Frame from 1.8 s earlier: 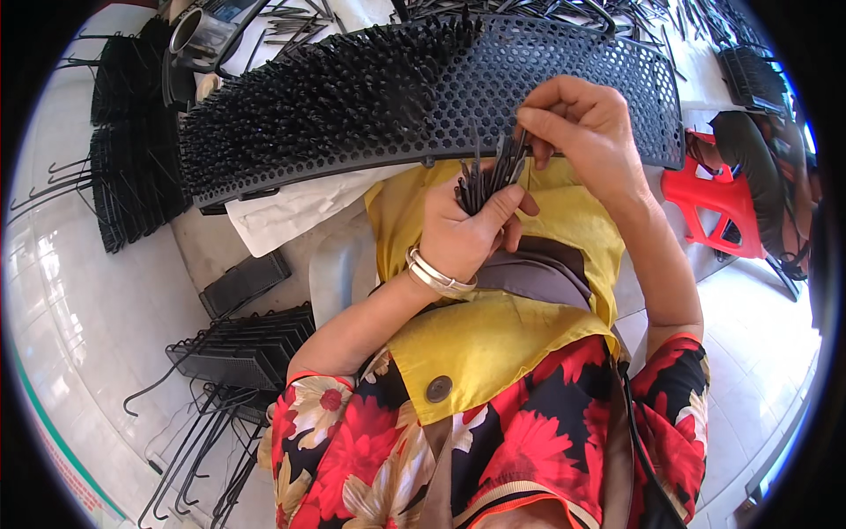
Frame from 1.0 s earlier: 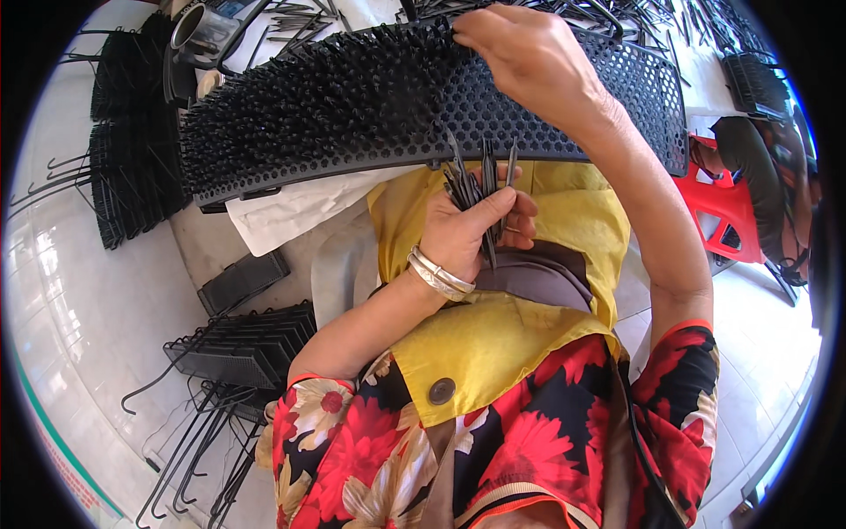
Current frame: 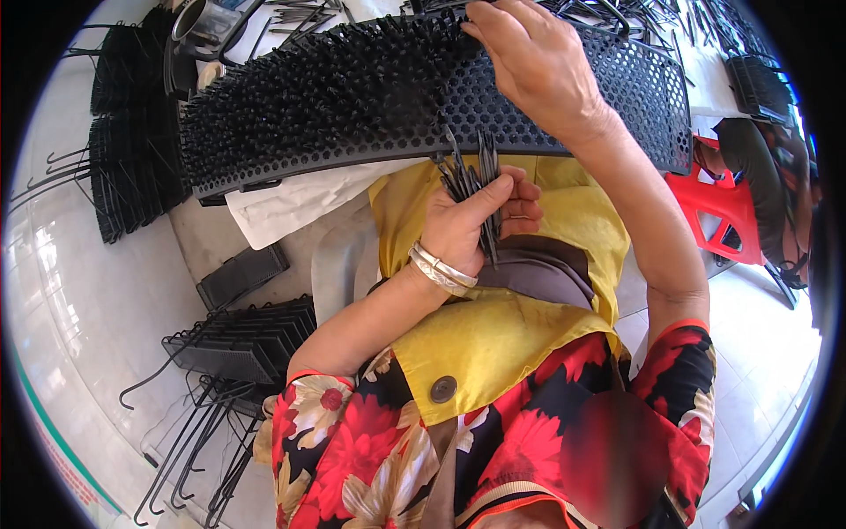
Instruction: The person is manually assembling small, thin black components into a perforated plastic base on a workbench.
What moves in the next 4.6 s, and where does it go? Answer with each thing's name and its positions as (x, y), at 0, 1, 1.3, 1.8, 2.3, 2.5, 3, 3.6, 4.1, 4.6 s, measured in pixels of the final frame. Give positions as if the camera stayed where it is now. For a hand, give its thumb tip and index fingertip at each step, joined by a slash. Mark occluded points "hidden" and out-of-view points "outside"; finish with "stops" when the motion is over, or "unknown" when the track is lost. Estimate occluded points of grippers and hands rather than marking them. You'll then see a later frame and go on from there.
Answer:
thin black stick: hidden (500, 45) (467, 52) hidden hidden hidden hidden hidden hidden hidden
thin black stick: hidden hidden hidden hidden (533, 98) (488, 54) hidden hidden hidden hidden
thin black stick: hidden hidden hidden hidden (486, 165) (491, 166) (494, 166) (503, 66) hidden hidden
left hand: (505, 176)/(518, 174) (506, 179)/(522, 182) (511, 181)/(525, 183) (514, 188)/(527, 182) (499, 171)/(522, 180) (504, 175)/(525, 185) (509, 177)/(530, 187) (504, 175)/(527, 185) (510, 178)/(532, 189) (521, 185)/(541, 198)
right hand: (483, 36)/(485, 23) (546, 20)/(558, 11) (487, 60)/(487, 50) (481, 66)/(483, 43) (556, 67)/(560, 53) (517, 30)/(531, 16) (483, 77)/(458, 48) (535, 38)/(551, 20) (449, 59)/(436, 45) (497, 105)/(495, 82)

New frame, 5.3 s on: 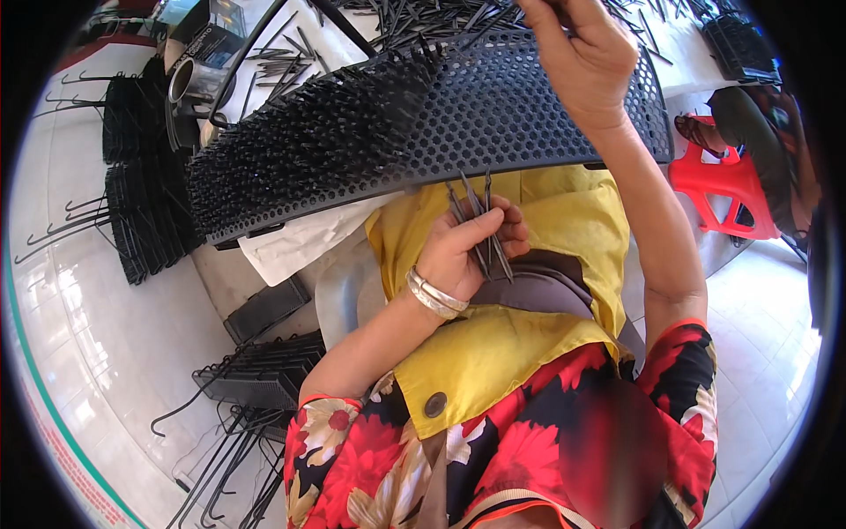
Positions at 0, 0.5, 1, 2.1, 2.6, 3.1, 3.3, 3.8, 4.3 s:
bundle of thin black sticks: (478, 222) (484, 223) (475, 211) (477, 211) (471, 212) (478, 213) (477, 215) (468, 203) (464, 199)
thin black stick: hidden hidden hidden hidden (524, 98) (434, 58) hidden hidden hidden
left hand: (491, 209)/(506, 200) (493, 209)/(510, 201) (493, 196)/(500, 185) (484, 196)/(500, 184) (484, 194)/(496, 188) (493, 196)/(503, 190) (490, 187)/(503, 182) (486, 175)/(497, 173) (480, 179)/(493, 175)
right hand: outside (474, 19)/(474, 7) (475, 93)/(473, 79) (468, 115)/(475, 95) (532, 68)/(532, 54) (454, 42)/(441, 34) (470, 91)/(457, 66) (486, 153)/(489, 150) (497, 146)/(501, 150)

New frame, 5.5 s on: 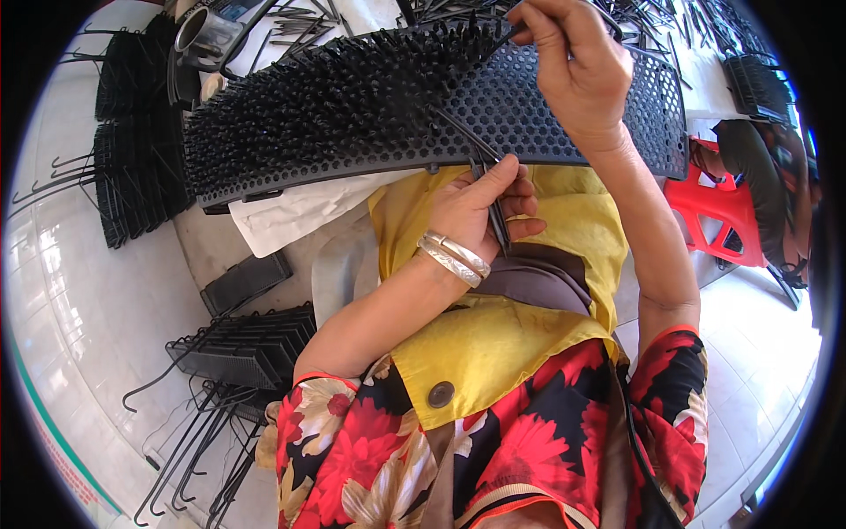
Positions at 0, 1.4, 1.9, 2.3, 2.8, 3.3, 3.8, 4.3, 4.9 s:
thin black stick: hidden (486, 191) (479, 180) (483, 180) (492, 176) (490, 52) hidden hidden hidden
thin black stick: hidden (473, 216) (469, 215) (471, 215) (476, 215) (468, 207) (470, 221) (514, 69) (474, 70)
left hand: (506, 158)/(520, 171) (489, 175)/(514, 164) (487, 179)/(510, 175) (486, 179)/(516, 177) (497, 180)/(528, 184) (482, 178)/(511, 168) (485, 178)/(507, 182) (512, 206)/(511, 176) (513, 205)/(512, 179)
right hand: (555, 16)/(556, 12) (495, 48)/(480, 25) (489, 20)/(487, 11) (503, 59)/(498, 50) (489, 134)/(490, 123) (520, 33)/(528, 10) (475, 152)/(479, 134) (547, 51)/(550, 31) (501, 81)/(487, 60)

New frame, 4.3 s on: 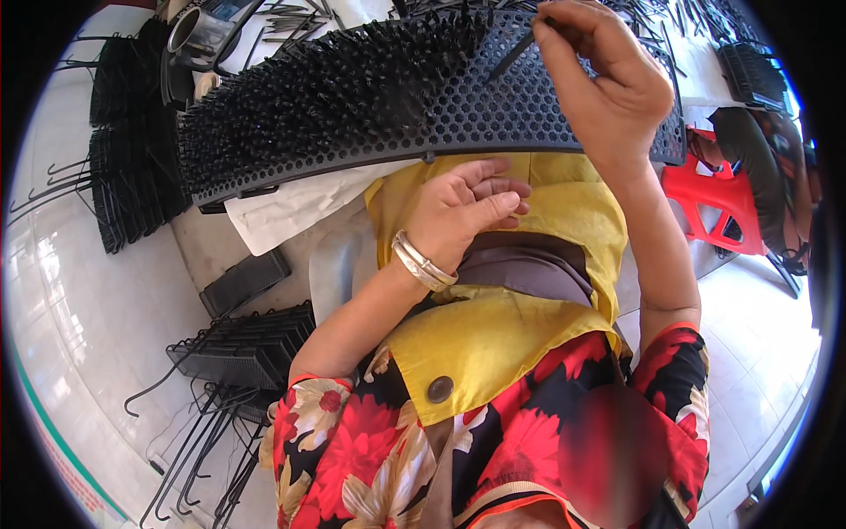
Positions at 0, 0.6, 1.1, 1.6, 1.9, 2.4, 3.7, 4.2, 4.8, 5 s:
thin black stick: (513, 56) (472, 58) hidden hidden hidden hidden hidden hidden hidden hidden
left hand: (513, 196)/(512, 166) (514, 194)/(512, 169) (512, 195)/(511, 172) (510, 193)/(509, 172) (509, 196)/(507, 174) (498, 195)/(497, 171) (472, 41)/outside (496, 2)/outside (509, 6)/outside (517, 6)/outside
right hand: (546, 38)/(549, 18) (500, 69)/(485, 46) (482, 51)/(465, 40) (484, 34)/(477, 21) (476, 68)/(460, 58) (547, 68)/(546, 38) (655, 69)/(658, 65) (657, 64)/(659, 61) (656, 71)/(659, 59) (654, 73)/(658, 59)

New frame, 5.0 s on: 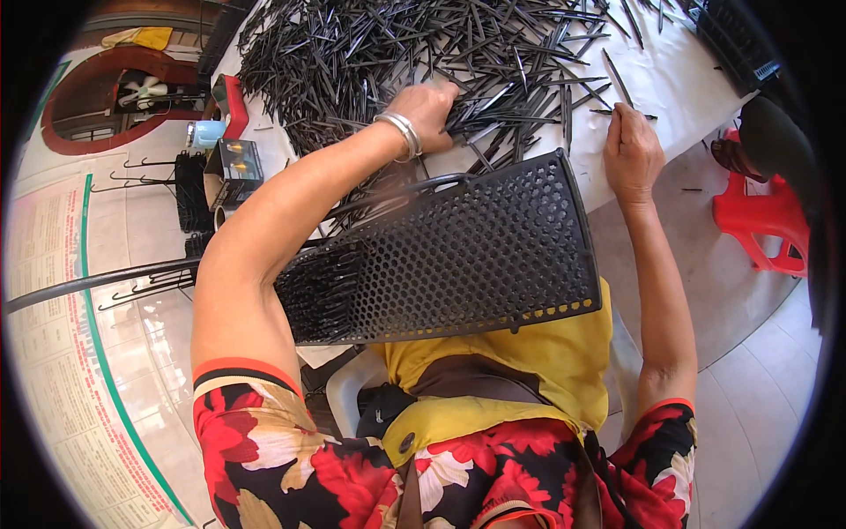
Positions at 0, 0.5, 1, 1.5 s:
large handful of thin black sticks: (469, 112) (357, 25) (270, 76) (281, 88)
left hand: (446, 131)/(447, 101) (397, 37)/(375, 17) (381, 30)/(352, 22) (382, 25)/(375, 32)
right hand: (621, 126)/(618, 105) (619, 115)/(618, 106) (371, 116)/(392, 71) (380, 103)/(402, 75)

